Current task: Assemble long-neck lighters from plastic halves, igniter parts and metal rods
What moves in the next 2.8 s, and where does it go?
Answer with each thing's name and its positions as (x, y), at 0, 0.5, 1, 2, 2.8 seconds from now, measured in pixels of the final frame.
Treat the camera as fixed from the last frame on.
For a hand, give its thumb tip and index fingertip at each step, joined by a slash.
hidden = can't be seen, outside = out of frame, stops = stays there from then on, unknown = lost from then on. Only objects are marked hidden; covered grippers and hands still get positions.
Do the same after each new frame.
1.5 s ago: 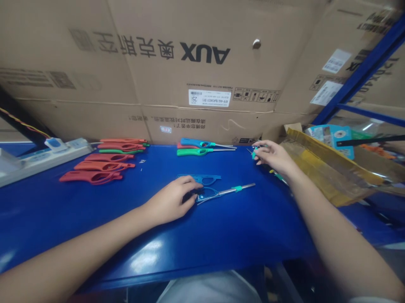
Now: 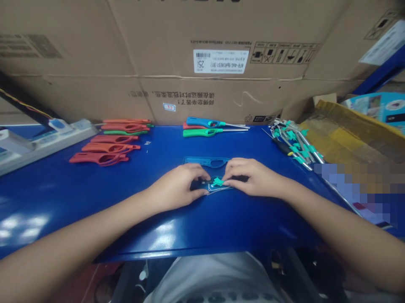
left hand: (206, 192)/(211, 182) (210, 193)/(212, 175) (211, 192)/(217, 180) (214, 184)/(215, 184) (212, 184)/(220, 178)

